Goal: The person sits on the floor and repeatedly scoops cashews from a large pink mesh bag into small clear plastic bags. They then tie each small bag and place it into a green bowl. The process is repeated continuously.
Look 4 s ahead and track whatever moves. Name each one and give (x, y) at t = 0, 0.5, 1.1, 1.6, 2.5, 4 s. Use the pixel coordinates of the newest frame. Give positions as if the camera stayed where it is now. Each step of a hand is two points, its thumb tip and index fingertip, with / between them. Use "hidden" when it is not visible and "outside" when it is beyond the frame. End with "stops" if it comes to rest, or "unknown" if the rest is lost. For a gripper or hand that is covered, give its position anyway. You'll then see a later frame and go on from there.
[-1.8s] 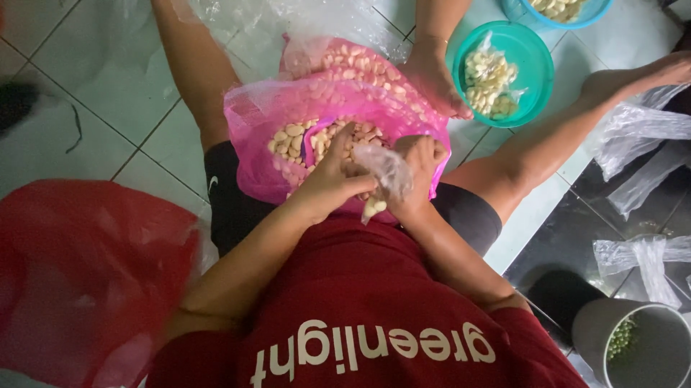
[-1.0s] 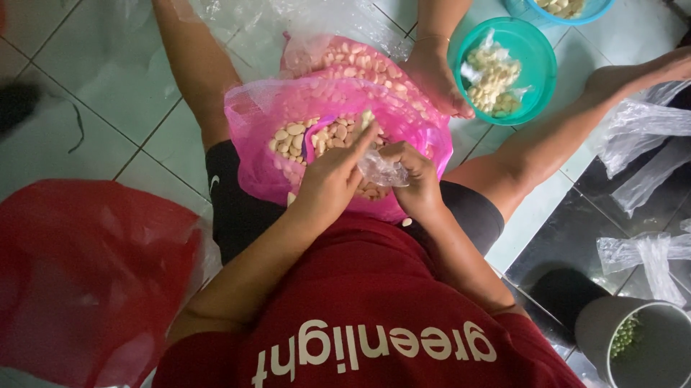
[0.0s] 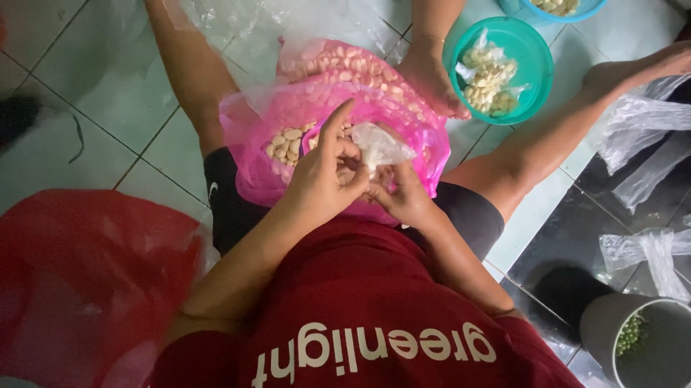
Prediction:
small clear plastic bag of cashews: (378, 147) (375, 163) outside stops
small clear plastic bag: hidden hidden hidden hidden (364, 76) (374, 152)
left hand: (361, 168)/(347, 103) (352, 176)/(360, 132) (306, 143)/(278, 97) (292, 145)/(285, 116) (368, 127)/(360, 141) (370, 168)/(366, 163)
right hand: (354, 193)/(371, 156) (375, 194)/(390, 176) (433, 46)/(449, 21) (367, 45)/(367, 41) (424, 118)/(433, 88) (380, 168)/(384, 165)

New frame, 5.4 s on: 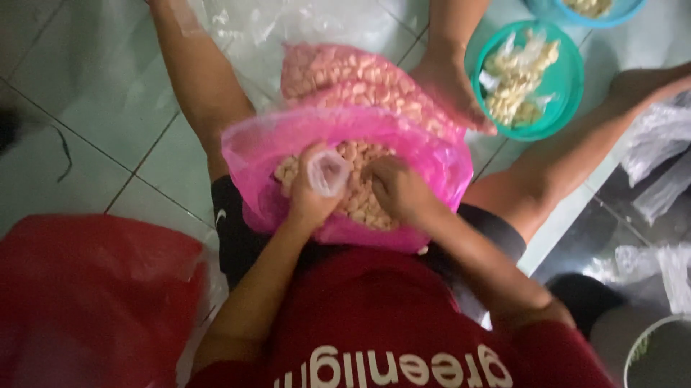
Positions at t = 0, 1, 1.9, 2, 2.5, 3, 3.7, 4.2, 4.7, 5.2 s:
small clear plastic bag: (327, 172) (329, 155) (350, 170) (355, 169) (356, 173) (350, 176) (358, 170) (374, 161) (374, 169) (374, 175)
handful of cashews: hidden hidden (398, 157) (401, 156) (355, 173) (352, 180) (356, 174) (375, 163) (374, 168) (373, 173)
left hand: (347, 167)/(321, 141) (353, 160)/(325, 115) (365, 183)/(350, 142) (366, 180)/(352, 140) (380, 186)/(356, 136) (386, 192)/(349, 139) (390, 190)/(350, 129) (366, 166)/(363, 154) (357, 164)/(356, 158) (354, 163)/(352, 156)
right hand: (373, 179)/(367, 178) (349, 186)/(351, 156) (387, 167)/(388, 158) (385, 169)/(386, 153) (368, 169)/(346, 160) (365, 174)/(336, 143) (379, 165)/(375, 147) (369, 175)/(385, 157) (394, 172)/(396, 152) (388, 160)/(382, 139)

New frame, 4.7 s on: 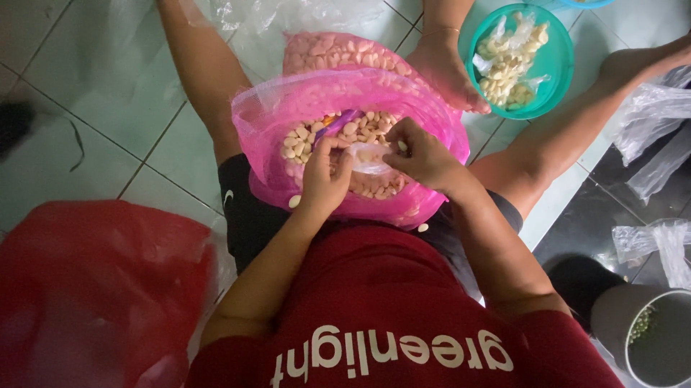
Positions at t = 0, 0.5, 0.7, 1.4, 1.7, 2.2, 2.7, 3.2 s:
left hand: (352, 153)/(350, 147) (349, 153)/(347, 145) (364, 157)/(346, 134) (347, 157)/(343, 142) (354, 152)/(345, 147) (349, 150)/(344, 141) (348, 151)/(344, 140) (341, 151)/(338, 140)
right hand: (389, 161)/(390, 141) (382, 147)/(374, 126) (368, 152)/(368, 130) (364, 163)/(369, 127) (363, 152)/(362, 150) (392, 157)/(388, 149) (348, 192)/(378, 149) (380, 190)/(376, 173)

